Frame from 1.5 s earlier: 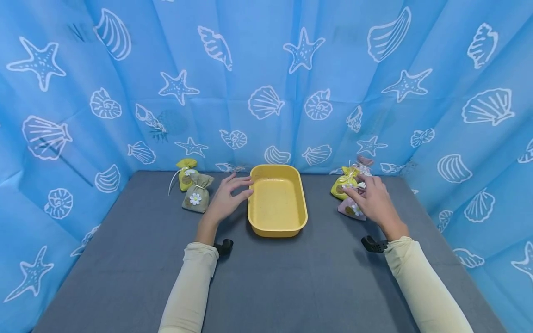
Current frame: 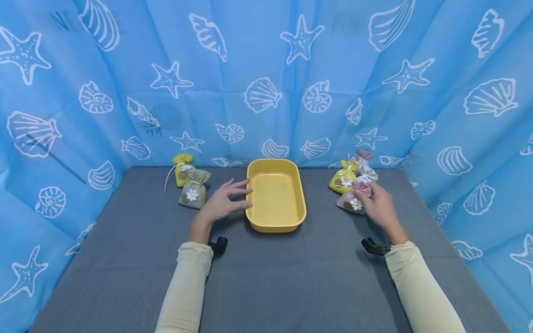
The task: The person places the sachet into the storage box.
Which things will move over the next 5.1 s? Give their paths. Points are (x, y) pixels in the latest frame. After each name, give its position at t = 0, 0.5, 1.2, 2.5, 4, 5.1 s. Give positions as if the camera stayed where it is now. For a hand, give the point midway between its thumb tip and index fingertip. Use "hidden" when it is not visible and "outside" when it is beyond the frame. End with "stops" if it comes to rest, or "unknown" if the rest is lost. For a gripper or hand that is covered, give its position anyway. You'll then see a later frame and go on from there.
pink sachet with white flower: (351, 201) (345, 190) (325, 175) (281, 167) (279, 173) (279, 172)
right hand: (363, 190) (356, 180) (334, 162) (288, 157) (286, 157) (339, 163)

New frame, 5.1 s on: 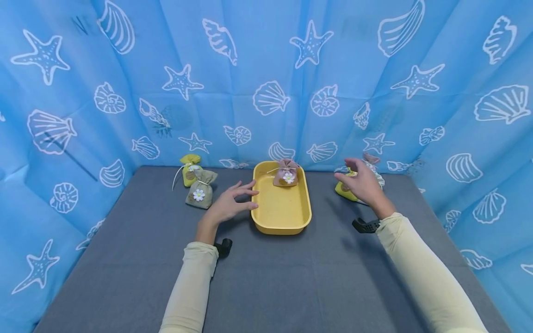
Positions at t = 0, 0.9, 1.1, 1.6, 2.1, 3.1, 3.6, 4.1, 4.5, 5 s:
yellow sachet with white flower: (345, 189) (348, 187) (348, 187) (345, 190) (344, 188) (323, 175) (298, 173) (290, 180) (289, 183) (287, 187)
right hand: (346, 166) (358, 172) (359, 173) (350, 182) (353, 180) (333, 163) (306, 161) (294, 168) (290, 172) (289, 175)

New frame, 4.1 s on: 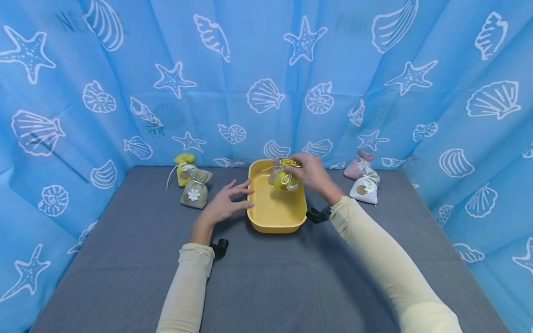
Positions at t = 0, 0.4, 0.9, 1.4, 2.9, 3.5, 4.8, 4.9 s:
white sachet with flower: (365, 189) (365, 189) (365, 189) (365, 189) (365, 189) (366, 192) (350, 185) (345, 181)
right hand: (290, 166) (286, 170) (285, 174) (288, 168) (372, 170) (374, 175) (362, 175) (359, 170)

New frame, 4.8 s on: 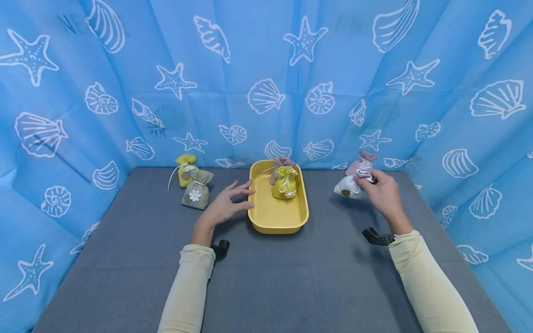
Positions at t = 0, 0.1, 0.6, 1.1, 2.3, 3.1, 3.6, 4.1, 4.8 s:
white sachet with flower: (350, 186) (345, 182) (327, 177) (296, 183) (286, 204) stops
right hand: (363, 175) (360, 171) (339, 163) (308, 170) (290, 195) (307, 189) (338, 177) (362, 165) (372, 159)

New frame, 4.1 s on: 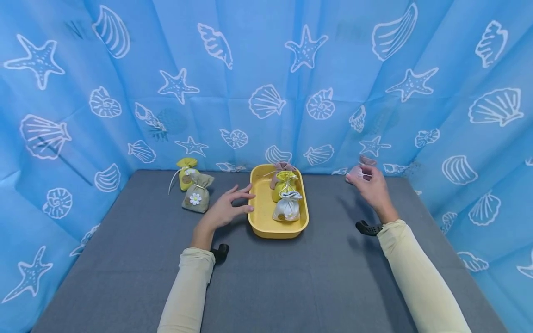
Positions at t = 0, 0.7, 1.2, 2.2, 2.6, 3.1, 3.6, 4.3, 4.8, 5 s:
pink sachet with white flower: (357, 172) (357, 172) (354, 175) (342, 182) (333, 179) (314, 163) (284, 156) (261, 166) (261, 173) (261, 173)
right hand: (361, 170) (372, 164) (372, 167) (355, 173) (348, 169) (329, 154) (298, 145) (274, 158) (275, 163) (274, 163)

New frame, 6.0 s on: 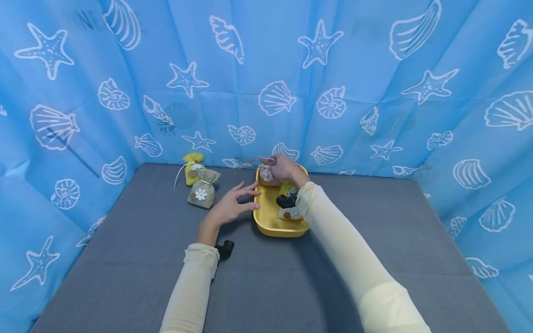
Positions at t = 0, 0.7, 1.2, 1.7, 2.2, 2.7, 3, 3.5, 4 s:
gray-green sachet with white flower: (202, 191) (202, 191) (202, 191) (202, 191) (202, 191) (202, 191) (209, 191) (207, 193) (222, 187)
left hand: (265, 200) (266, 200) (265, 200) (254, 186) (224, 172) (217, 174) (208, 176) (205, 177) (218, 170)
right hand: (272, 163) (278, 155) (311, 174) (310, 199) (310, 207) stops

